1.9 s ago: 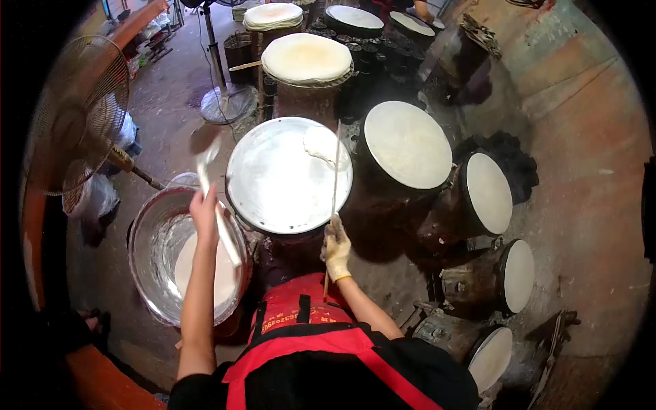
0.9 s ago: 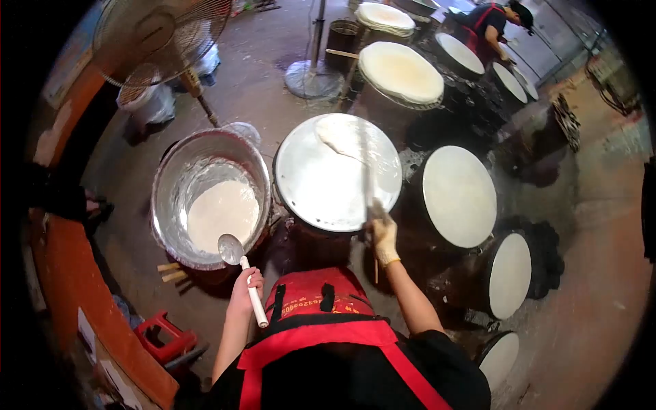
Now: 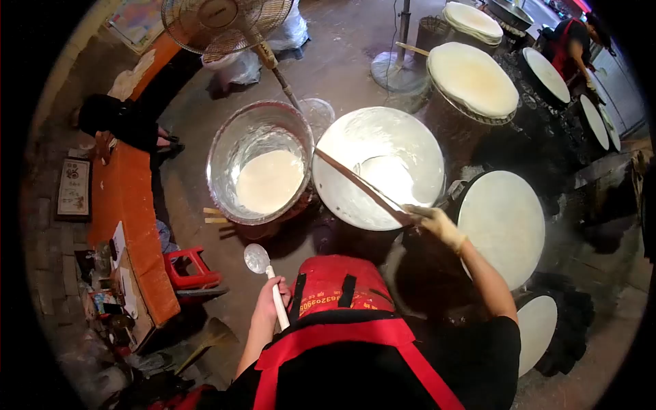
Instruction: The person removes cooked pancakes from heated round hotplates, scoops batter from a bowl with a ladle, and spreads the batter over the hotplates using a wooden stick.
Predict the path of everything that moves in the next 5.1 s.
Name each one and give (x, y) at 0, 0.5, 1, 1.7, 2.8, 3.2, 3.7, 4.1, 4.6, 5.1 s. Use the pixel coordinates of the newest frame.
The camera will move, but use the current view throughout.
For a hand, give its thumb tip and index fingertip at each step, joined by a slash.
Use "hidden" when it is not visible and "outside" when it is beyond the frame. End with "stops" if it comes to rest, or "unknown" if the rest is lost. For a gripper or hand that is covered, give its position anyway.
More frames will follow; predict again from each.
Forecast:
metal ladle with white handle: (272, 279) (262, 270) (230, 240) (211, 257) (264, 265) (274, 270) (250, 256) (247, 250) (247, 252) (270, 240)
long flat wooden stick: (374, 195) (391, 206) (344, 233) (314, 218) (381, 238) (410, 231) (396, 229) (379, 238) (344, 223) (355, 237)
left hand: (280, 277)/(281, 280) (270, 268)/(271, 271) (235, 244)/(236, 244) (215, 259)/(217, 259) (269, 269)/(271, 268) (280, 274)/(282, 273) (258, 261)/(259, 261) (253, 256)/(252, 257) (252, 258)/(253, 259) (277, 241)/(274, 245)
right hand: (418, 222)/(408, 208) (423, 246)/(420, 233) (323, 267)/(333, 254) (307, 230)/(311, 226) (383, 257)/(371, 262) (416, 254)/(408, 256) (382, 246)/(390, 236) (366, 253)/(377, 245) (338, 250)/(350, 240) (359, 283)/(369, 271)

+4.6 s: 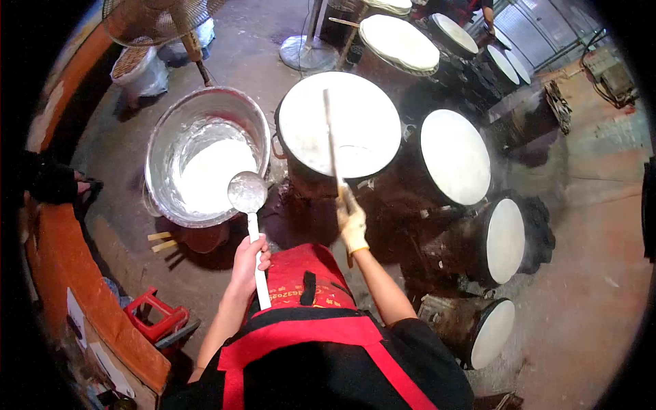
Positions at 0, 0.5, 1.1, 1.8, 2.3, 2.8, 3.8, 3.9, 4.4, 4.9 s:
metal ladle with white handle: (254, 234) (279, 207) (282, 150) (279, 185) (420, 305) (467, 340) (412, 389) (410, 405) (273, 295) (181, 180)
long flat wooden stick: (337, 174) (353, 184) (332, 172) (294, 206) (452, 352) outside outside outside (359, 289) (226, 168)
thin round pancake: (434, 399) (434, 399) (434, 399) (434, 399) (434, 399) outside outside stops
left hand: (263, 237)/(263, 239) (288, 205)/(285, 212) (293, 139)/(294, 143) (284, 186)/(278, 189) (423, 300)/(420, 306) (467, 341)/(465, 344) (414, 390)/(410, 389) (407, 408)/(404, 405) (280, 296)/(280, 299) (182, 180)/(181, 179)
right hand: (341, 201)/(347, 190) (373, 224)/(375, 211) (334, 206)/(335, 198) (285, 229)/(295, 216) (427, 368)/(436, 373) outside outside outside (360, 327)/(366, 308) (227, 178)/(231, 171)

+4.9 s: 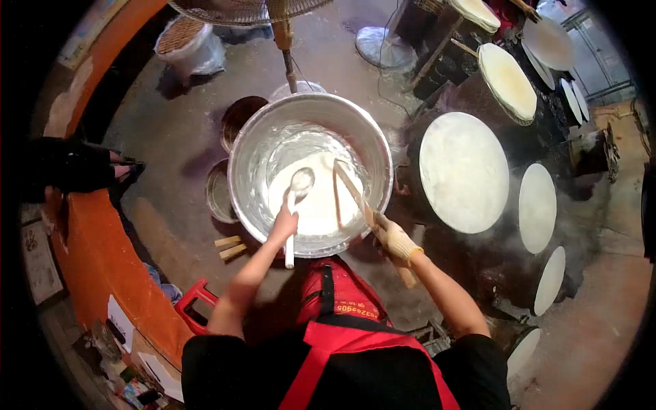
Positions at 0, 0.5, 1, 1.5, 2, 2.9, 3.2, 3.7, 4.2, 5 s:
metal ladle with white handle: (292, 210) (320, 192) (320, 258) (192, 292) (379, 257) outside outside outside (505, 398) (503, 365)
long flat wooden stick: (372, 218) (378, 246) (377, 277) (401, 255) (485, 305) outside outside outside stops
left hand: (295, 212)/(290, 208) (315, 193)/(317, 188) (326, 258)/(328, 258) (219, 286)/(207, 297) (392, 261)/(381, 262) outside outside outside (502, 400)/(500, 399) (497, 367)/(498, 365)
right hand: (379, 234)/(374, 221) (386, 260)/(387, 244) (411, 325)/(408, 299) (444, 306)/(445, 302) (447, 354)/(468, 349) outside outside (452, 407)/outside (456, 401)/(451, 405) (453, 408)/(452, 408)

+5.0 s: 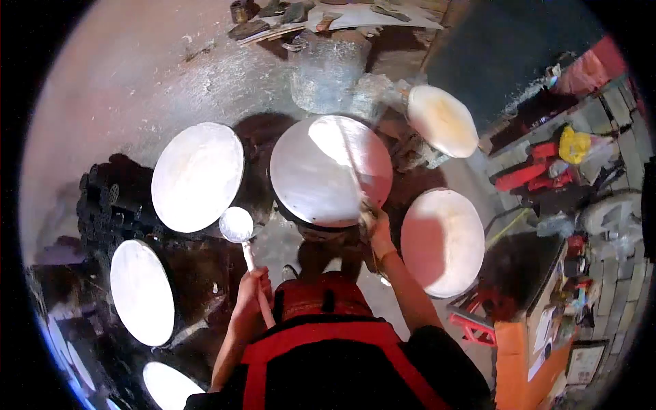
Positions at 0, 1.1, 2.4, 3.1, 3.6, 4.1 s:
metal ladle with white handle: (250, 262) (301, 316) (214, 349) (227, 344) (255, 333) (306, 316)
long flat wooden stick: (360, 193) (368, 170) (263, 178) (310, 233) (332, 244) (366, 223)
left hand: (264, 268)/(261, 274) (315, 315)/(315, 317) (229, 356)/(230, 354) (239, 354)/(240, 350) (267, 345)/(269, 339) (321, 327)/(322, 324)
right hand: (361, 208)/(360, 202) (382, 185)/(373, 179) (255, 195)/(262, 184) (300, 229)/(304, 223) (332, 241)/(328, 241) (362, 215)/(358, 210)

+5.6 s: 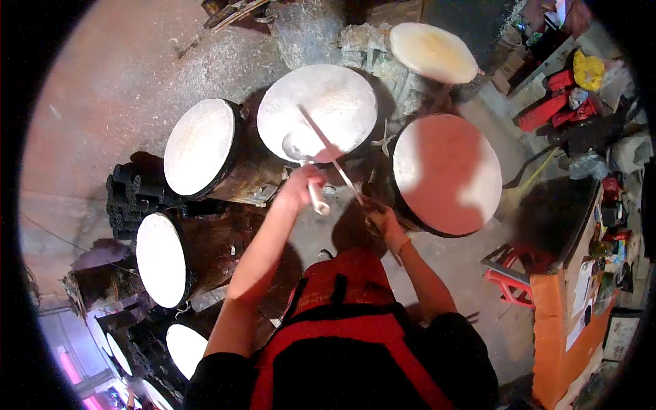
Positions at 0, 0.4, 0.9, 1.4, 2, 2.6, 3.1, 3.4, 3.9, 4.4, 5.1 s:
metal ladle with white handle: (309, 174) (256, 226) (265, 269) (376, 282) (396, 262) (417, 264) (391, 231) (358, 157) (318, 117) (289, 135) (183, 142)
long flat wooden stick: (348, 182) (349, 195) (338, 215) (400, 199) (491, 118) (445, 96) (512, 58) (500, 4) (404, 62) (330, 69) (171, 160)
thin round pancake: (447, 174) (447, 174) (447, 174) (447, 174) (447, 174) (453, 174) (492, 136) (506, 47) (437, 34) (384, 23) (384, 23)
dark greasy rag: hidden hidden hidden hidden hidden hidden hidden hidden (229, 9) (229, 9) (219, 20)
left hand: (313, 167)/(316, 168) (260, 219)/(266, 221) (266, 268)/(265, 272) (372, 281)/(383, 272) (391, 270)/(402, 256) (412, 263)/(423, 254) (390, 226)/(398, 222) (359, 154)/(368, 153) (315, 121)/(325, 118) (283, 130)/(302, 127) (182, 146)/(191, 144)
right hand: (370, 215)/(365, 200) (364, 232)/(366, 215) (364, 262)/(367, 243) (437, 222)/(439, 205) (496, 145)/(500, 148) (475, 125)/(476, 123) (525, 87)/(521, 83) (528, 27)/(530, 17) (433, 68)/(434, 59) (377, 87)/(374, 82) (231, 12)/(237, 2)

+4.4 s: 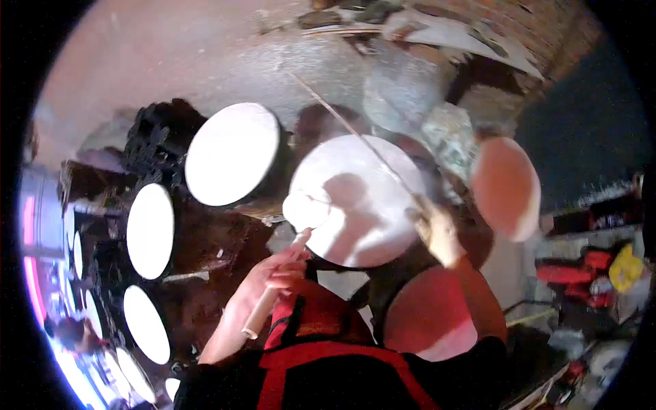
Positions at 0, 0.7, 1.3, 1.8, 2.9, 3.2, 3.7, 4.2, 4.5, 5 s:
metal ladle with white handle: (287, 256) (199, 161) (203, 180) (219, 188) (208, 169) (200, 143) (215, 160) (383, 347) (428, 387) (454, 348)
long flat wooden stick: (384, 164) (180, 172) (203, 188) (225, 198) (190, 167) (181, 146) (191, 148) (415, 349) (445, 390) (442, 373)
dark greasy rag: (320, 18) (307, 21) (339, 140) (441, 228) (352, 117) (297, 17) (275, 9) hidden hidden hidden
left hand: (285, 246)/(304, 255) (195, 168)/(205, 168) (195, 180)/(208, 179) (205, 187)/(218, 185) (206, 166)/(220, 171) (197, 144)/(209, 147) (215, 156)/(222, 171) (376, 356)/(387, 345) (426, 388)/(437, 384) (457, 350)/(459, 344)
right hand: (416, 216)/(418, 206) (325, 20)/(337, 10) (363, 164)/(357, 157) (447, 241)/(449, 223) (366, 119)/(366, 114) (317, 28)/(317, 27) (230, 197)/(235, 166) (407, 396)/(421, 385) (426, 409)/(442, 397) (415, 386)/(431, 383)

